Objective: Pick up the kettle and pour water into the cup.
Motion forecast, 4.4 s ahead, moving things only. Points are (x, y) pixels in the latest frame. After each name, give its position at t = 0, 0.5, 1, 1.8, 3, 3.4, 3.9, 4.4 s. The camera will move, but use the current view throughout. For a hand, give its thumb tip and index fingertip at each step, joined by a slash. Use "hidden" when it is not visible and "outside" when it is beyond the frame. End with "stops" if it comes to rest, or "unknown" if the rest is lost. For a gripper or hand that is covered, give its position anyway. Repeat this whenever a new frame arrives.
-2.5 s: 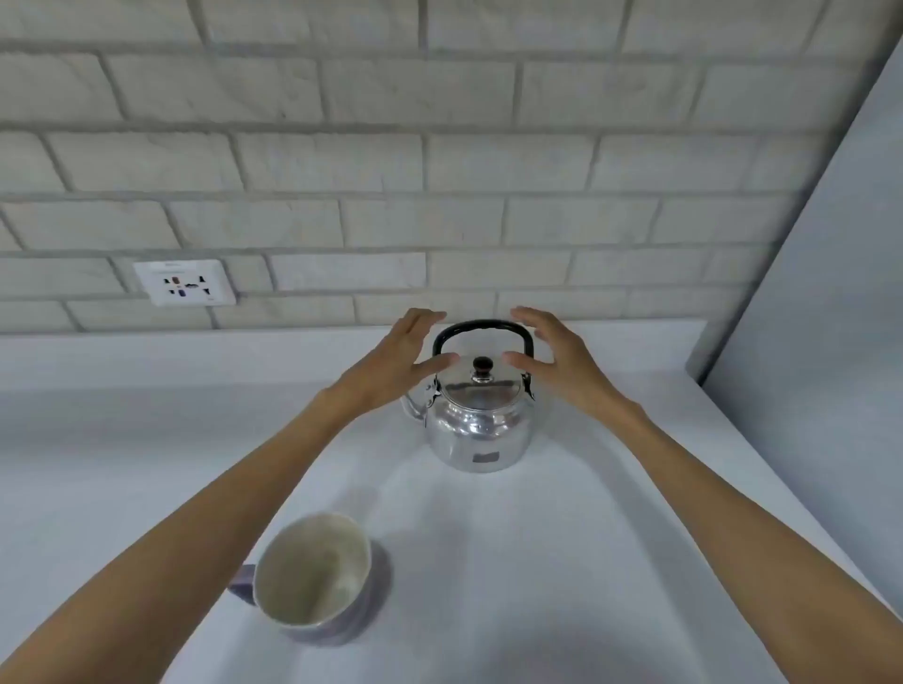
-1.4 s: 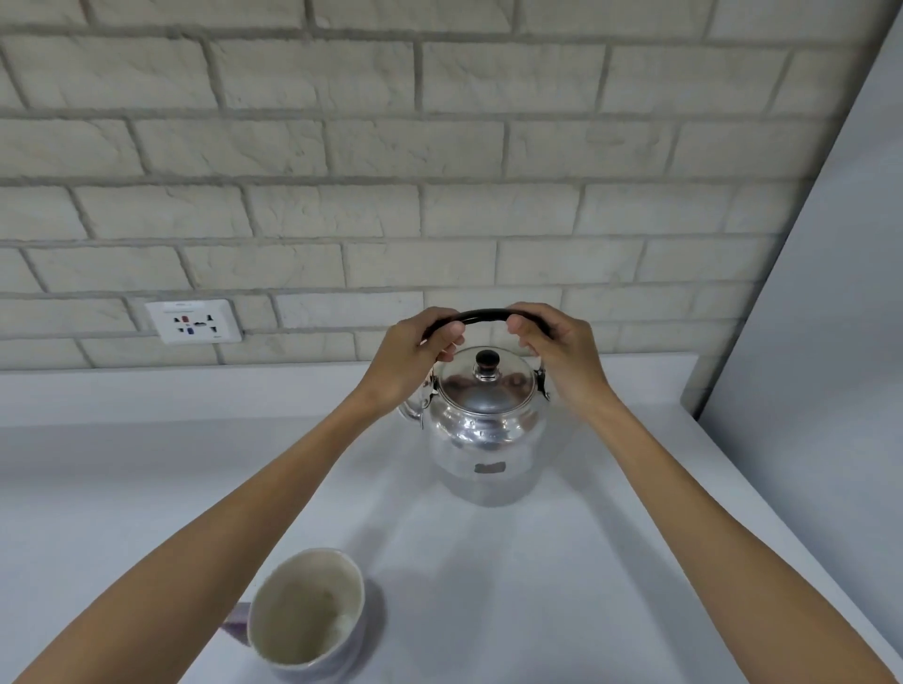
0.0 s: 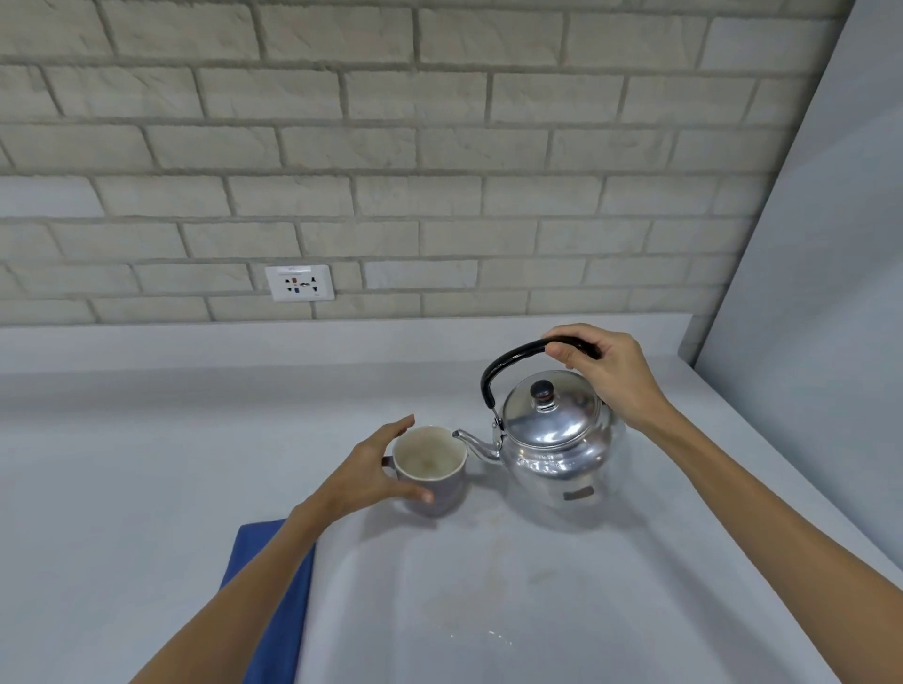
silver kettle with black handle: (556, 440) (562, 427) (574, 413) (575, 408) (584, 398) (583, 397) (564, 421) (559, 395)
left hand: (434, 498)/(417, 419) (438, 498)/(428, 429) (439, 497)/(432, 431) (439, 497)/(432, 431) (439, 496)/(431, 429) (438, 497)/(427, 429) (438, 499)/(423, 424) (438, 428)/(413, 367)
right hand: (547, 346)/(541, 338) (533, 340)/(527, 329) (534, 325)/(528, 318) (531, 324)/(525, 317) (526, 315)/(520, 308) (519, 319)/(513, 311) (538, 332)/(531, 324) (594, 288)/(579, 282)

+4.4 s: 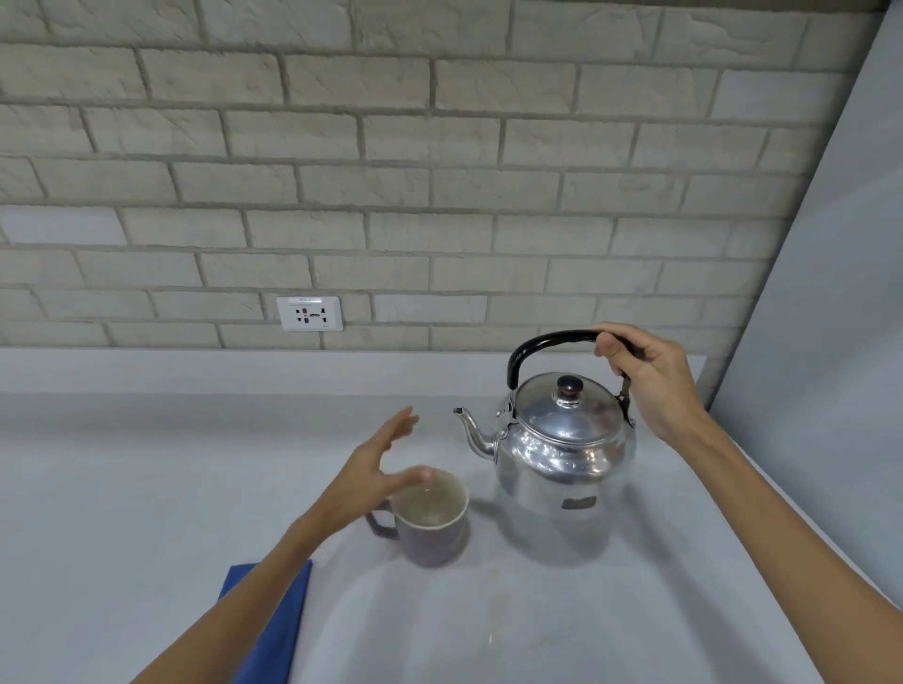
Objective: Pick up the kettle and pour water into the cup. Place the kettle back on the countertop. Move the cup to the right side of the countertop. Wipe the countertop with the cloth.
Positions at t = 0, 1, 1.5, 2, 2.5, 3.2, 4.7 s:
silver kettle with black handle: (564, 446) (518, 432) (513, 415) stops
folded blue cloth: (274, 635) (274, 635) (274, 635) (274, 635) (274, 635) (274, 635) (392, 665)
left hand: (438, 474)/(416, 407) (510, 366)/(513, 357) (504, 352)/(511, 347) (513, 353)/(504, 318) (505, 380)/(503, 359) (371, 544)/(377, 546) outside
right hand: (602, 336)/(587, 328) (540, 365)/(535, 358) (532, 350)/(528, 344) (531, 342)/(527, 328) (559, 349)/(551, 339) (426, 531)/(437, 561) (407, 582)/(414, 581)

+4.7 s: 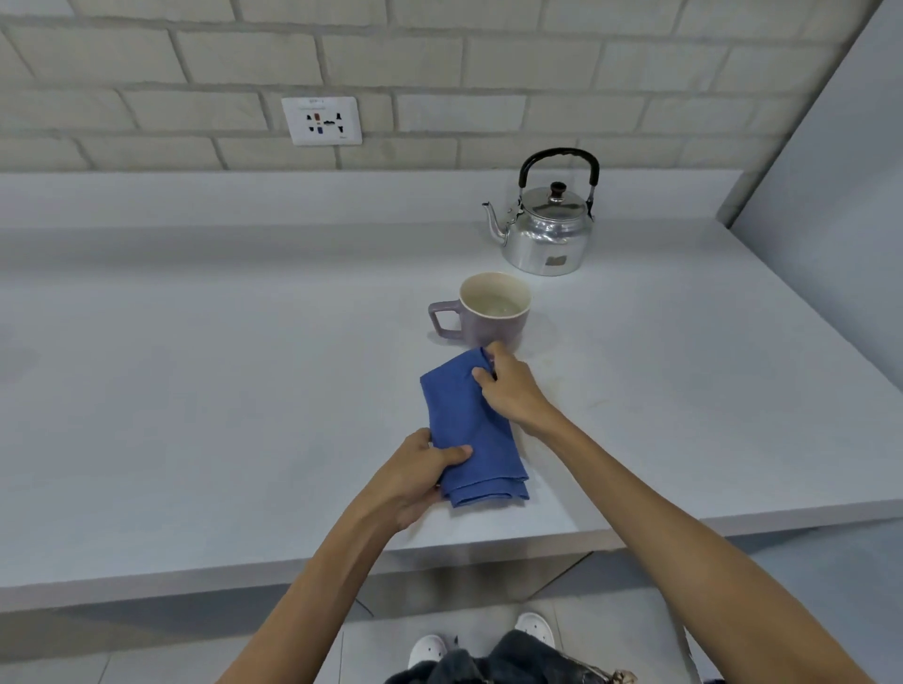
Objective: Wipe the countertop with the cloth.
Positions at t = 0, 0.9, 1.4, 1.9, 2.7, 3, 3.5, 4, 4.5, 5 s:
folded blue cloth: (473, 427) (536, 470) (536, 454) (618, 473) (585, 462) (662, 458) (552, 437) (592, 443) (472, 473) (484, 447)
left hand: (472, 449)/(463, 437) (422, 423)/(412, 393) (447, 442)/(423, 394) (455, 443)/(424, 393) (456, 445)/(425, 393) (456, 444)/(426, 393) (453, 443)/(424, 393) (443, 437)/(423, 395) (424, 425)/(415, 403) (393, 454)/(397, 444)
right hand: (480, 367)/(484, 367) (492, 440)/(481, 400) (489, 425)/(480, 387) (569, 446)/(561, 403) (533, 436)/(519, 396) (614, 428)/(604, 387) (503, 407)/(499, 370) (551, 410)/(541, 374) (429, 442)/(427, 398) (442, 425)/(431, 386)

